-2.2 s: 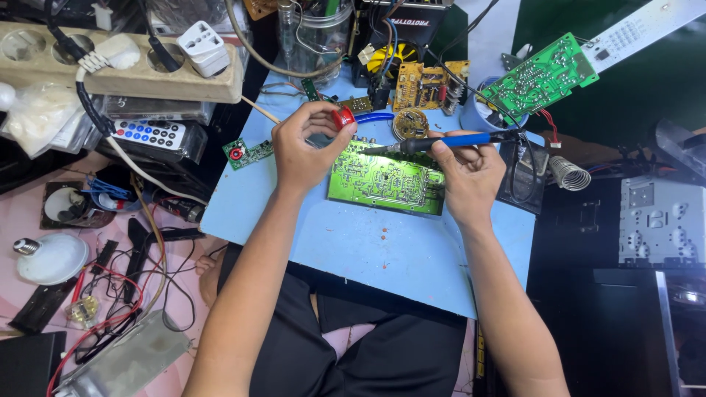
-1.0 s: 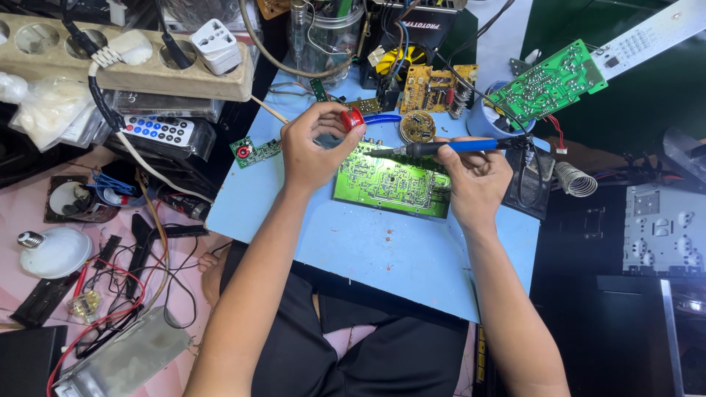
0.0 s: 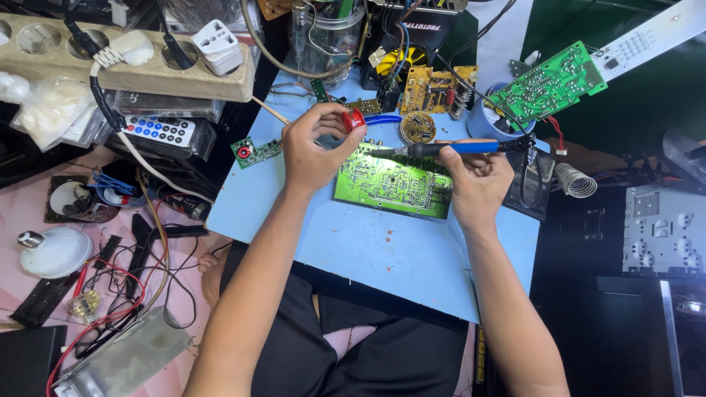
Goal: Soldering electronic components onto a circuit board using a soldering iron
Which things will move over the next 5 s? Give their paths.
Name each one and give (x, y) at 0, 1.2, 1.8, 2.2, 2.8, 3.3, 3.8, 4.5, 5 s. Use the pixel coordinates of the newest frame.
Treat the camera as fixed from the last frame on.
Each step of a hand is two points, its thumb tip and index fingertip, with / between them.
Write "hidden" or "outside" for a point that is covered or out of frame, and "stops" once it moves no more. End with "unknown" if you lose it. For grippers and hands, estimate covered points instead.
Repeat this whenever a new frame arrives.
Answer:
blue-handled soldering iron: (440, 149) (441, 149) (441, 149) (442, 150) (444, 153) (443, 154) (443, 152) (457, 145) (464, 143)
red solder wire spool: (353, 120) (352, 120) (352, 120) (352, 121) (352, 121) (352, 120) (352, 120) (340, 110) (339, 108)
left hand: (363, 130)/(346, 113) (362, 129)/(345, 113) (363, 129)/(346, 113) (363, 129)/(346, 113) (363, 129)/(346, 114) (363, 128)/(346, 113) (362, 129)/(345, 113) (353, 119)/(336, 103) (355, 119)/(333, 98)
right hand: (445, 146)/(456, 145) (448, 145)/(463, 147) (445, 145)/(458, 140) (444, 146)/(458, 140) (446, 149)/(463, 142) (444, 150)/(462, 143) (445, 148)/(464, 143) (473, 137)/(481, 136) (487, 134)/(488, 139)

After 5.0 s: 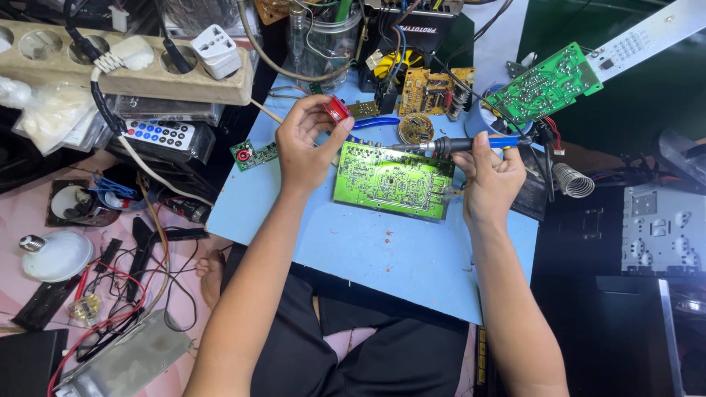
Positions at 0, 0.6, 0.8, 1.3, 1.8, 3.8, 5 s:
blue-handled soldering iron: (461, 144) (450, 147) (446, 149) (440, 150) stops
red solder wire spool: (336, 110) (353, 126) (357, 131) (354, 129) (354, 130) (354, 129) (347, 123)
left hand: (352, 121)/(331, 101) (368, 136)/(350, 121) (367, 141)/(351, 125) (364, 139)/(348, 126) (364, 139)/(349, 125) (364, 138)/(350, 126) (358, 132)/(342, 121)
right hand: (484, 135)/(485, 140) (460, 141)/(477, 140) (455, 143)/(472, 141) (449, 143)/(466, 143) stops

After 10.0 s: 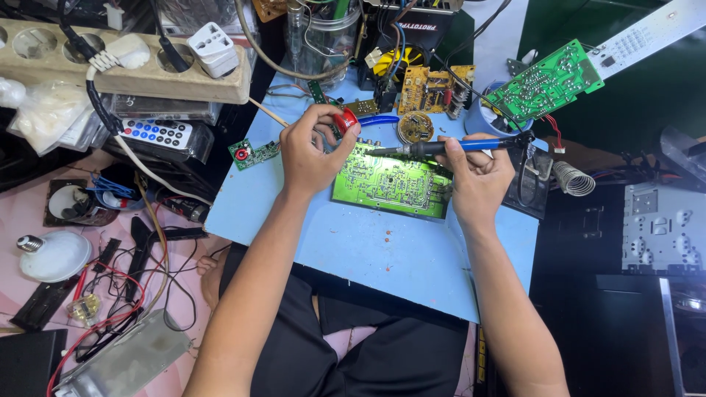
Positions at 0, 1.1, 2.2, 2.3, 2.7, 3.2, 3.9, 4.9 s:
red solder wire spool: (346, 121) (346, 119) (341, 115) (340, 113) (326, 112) (326, 112) (332, 110) (332, 107)
left hand: (357, 128)/(341, 117) (356, 128)/(340, 117) (346, 125)/(343, 111) (342, 124)/(340, 106) (337, 124)/(325, 102) (337, 128)/(323, 102) (348, 126)/(330, 95) (340, 117)/(334, 94)

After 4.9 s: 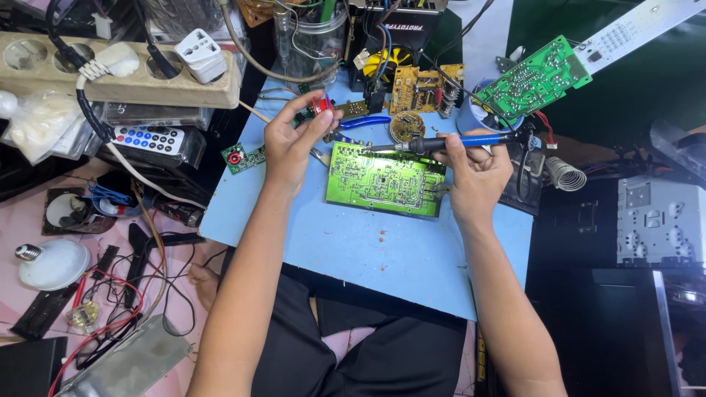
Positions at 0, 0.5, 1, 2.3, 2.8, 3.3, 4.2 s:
red solder wire spool: (322, 108) (315, 105) (316, 104) (324, 93) (318, 103) (329, 115) (330, 117)
left hand: (329, 118)/(323, 95) (324, 114)/(309, 92) (329, 115)/(305, 92) (352, 135)/(311, 79) (320, 111)/(308, 90) (335, 134)/(324, 104) (341, 129)/(323, 107)

